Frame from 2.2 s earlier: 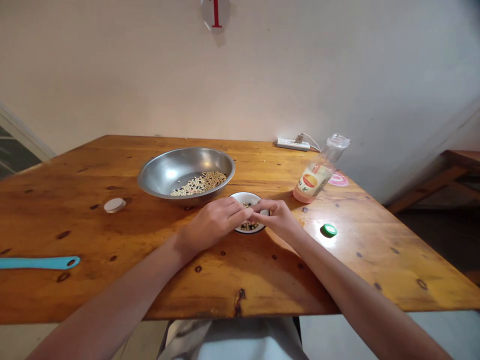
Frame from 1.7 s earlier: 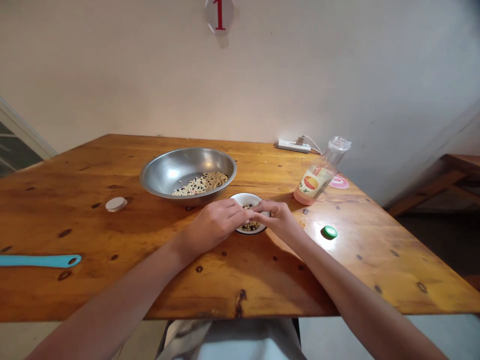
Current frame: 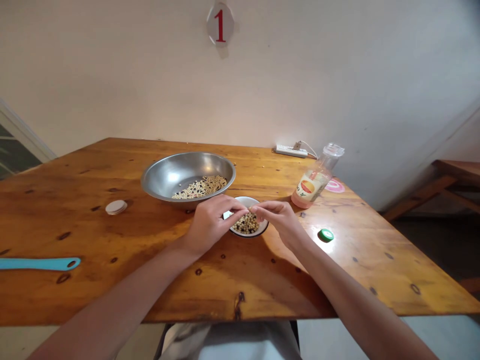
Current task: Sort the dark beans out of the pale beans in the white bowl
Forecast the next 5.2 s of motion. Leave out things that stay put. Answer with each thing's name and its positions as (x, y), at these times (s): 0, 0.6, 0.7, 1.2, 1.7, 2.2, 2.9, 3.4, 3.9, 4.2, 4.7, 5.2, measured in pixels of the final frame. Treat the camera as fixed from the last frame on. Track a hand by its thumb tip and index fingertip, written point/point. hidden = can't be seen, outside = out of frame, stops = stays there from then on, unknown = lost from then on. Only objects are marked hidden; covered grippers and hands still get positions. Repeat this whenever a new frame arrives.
left hand: (247, 211)/(246, 213) (237, 204)/(236, 207) (239, 205)/(237, 208) (239, 209)/(238, 210) (198, 183)/(195, 176) (202, 208)/(198, 193) (202, 209)/(201, 212) (204, 193)/(204, 196) (225, 196)/(224, 197) (234, 206)/(231, 206) (233, 205)/(235, 205) (231, 202)/(236, 203)
right hand: (252, 209)/(250, 213) (257, 202)/(252, 196) (257, 203)/(252, 201) (257, 204)/(255, 209) (254, 205)/(252, 207) (253, 207)/(251, 210) (252, 208)/(250, 211) (253, 207)/(251, 210) (257, 204)/(255, 207) (259, 204)/(258, 208) stops

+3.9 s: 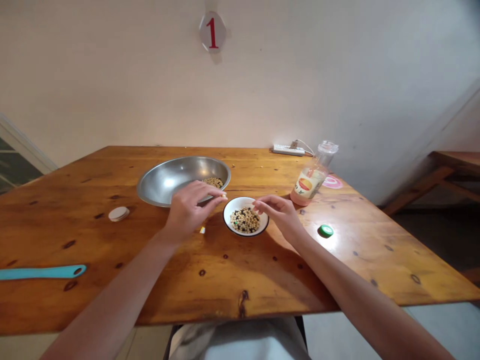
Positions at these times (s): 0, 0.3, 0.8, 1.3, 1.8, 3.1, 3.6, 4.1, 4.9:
left hand: (225, 197)/(224, 199) (234, 206)/(231, 207) (233, 205)/(235, 206) (231, 203)/(236, 203) (232, 206)/(235, 205) (235, 201)/(236, 203) (234, 202)/(235, 204) (230, 200)/(232, 203) (234, 203)/(234, 204)
right hand: (256, 204)/(255, 207) (258, 204)/(258, 208) (256, 206)/(259, 210) (257, 206)/(259, 211) (256, 208)/(259, 211) (250, 211)/(253, 215) (250, 211)/(253, 214) (250, 210)/(250, 210) (252, 210)/(257, 217)

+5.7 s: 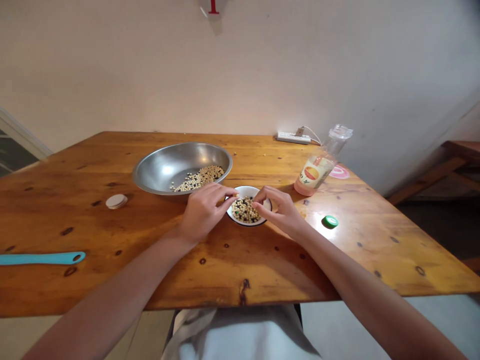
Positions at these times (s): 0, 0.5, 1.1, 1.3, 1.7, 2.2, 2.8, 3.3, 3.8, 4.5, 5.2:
left hand: (237, 198)/(238, 197) (244, 204)/(247, 200) (239, 195)/(239, 194) (238, 195)/(238, 195) (239, 197)/(239, 198) (240, 198)/(235, 198) (243, 206)/(232, 205) (244, 207)/(233, 207) (249, 219)/(243, 211) (242, 201)/(240, 204) (243, 204)/(242, 206)
right hand: (253, 204)/(257, 209) (253, 201)/(255, 206) (252, 201)/(254, 206) (252, 200)/(254, 205) (251, 201)/(249, 203) (254, 201)/(257, 210) (252, 208)/(259, 217) (250, 209)/(256, 216) (249, 212)/(253, 217) (251, 206)/(248, 203) (250, 207)/(248, 208)

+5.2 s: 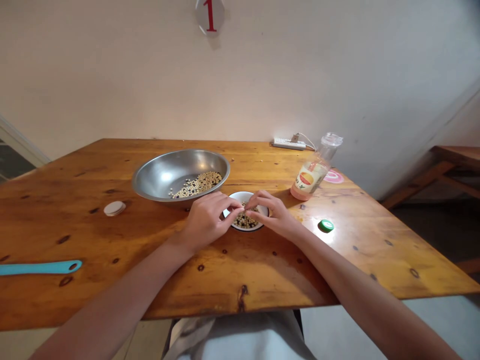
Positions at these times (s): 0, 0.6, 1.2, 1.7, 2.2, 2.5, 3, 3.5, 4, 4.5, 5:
left hand: (241, 209)/(239, 212) (232, 201)/(231, 205) (207, 171)/(208, 173) (207, 192)/(209, 193) (208, 189)/(211, 190) (210, 181)/(210, 185) (209, 172)/(208, 175) (237, 198)/(240, 195) (234, 199)/(232, 201) (235, 200)/(232, 204) (227, 193)/(228, 193)
right hand: (247, 213)/(245, 213) (251, 208)/(245, 205) (255, 199)/(254, 206) (255, 200)/(254, 206) (253, 200)/(253, 207) (254, 200)/(253, 206) (253, 201)/(253, 207) (264, 197)/(267, 206) (261, 207)/(268, 216) (258, 208)/(266, 217) (265, 201)/(270, 209)

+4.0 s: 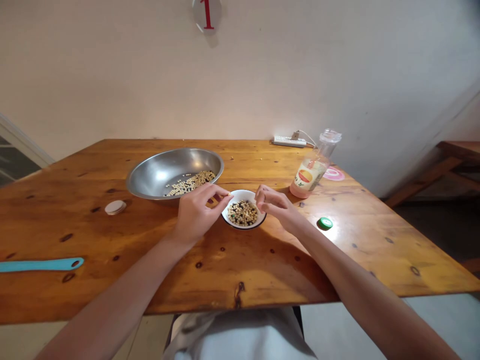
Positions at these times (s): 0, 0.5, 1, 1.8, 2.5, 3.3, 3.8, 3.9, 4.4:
left hand: (231, 197)/(228, 199) (232, 198)/(228, 202) (223, 192)/(225, 191) (183, 191)/(185, 194) (229, 190)/(229, 191) (230, 194)/(231, 194) (232, 198)/(233, 197) (234, 201)/(237, 200) (240, 209)/(239, 211)
right hand: (257, 205)/(264, 213) (254, 206)/(262, 215) (262, 199)/(267, 207) (260, 198)/(264, 205) (259, 201)/(265, 209) (254, 204)/(259, 212) (253, 205)/(258, 213) (253, 204)/(258, 213) (244, 211)/(245, 214)

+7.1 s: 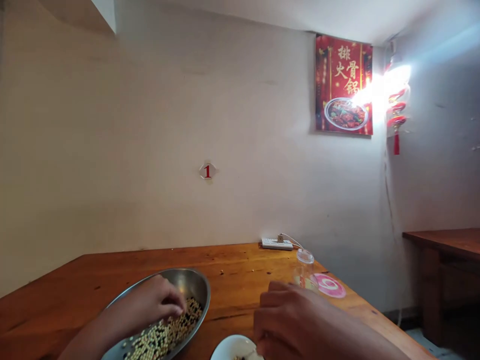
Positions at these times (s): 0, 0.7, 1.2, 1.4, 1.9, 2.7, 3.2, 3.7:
thin metal needle: hidden hidden (247, 289) (247, 288) (248, 290) hidden hidden (245, 275)
pale bean: hidden (231, 281) (229, 282) (229, 284) (230, 286) (239, 281) (243, 278) (246, 275)
right hand: (262, 334)/(265, 353) (255, 297)/(258, 311) (258, 290)/(262, 313) (254, 294)/(263, 311) (254, 297)/(257, 314) (238, 278)/(237, 283) (239, 294)/(247, 287) (243, 287)/(252, 280)

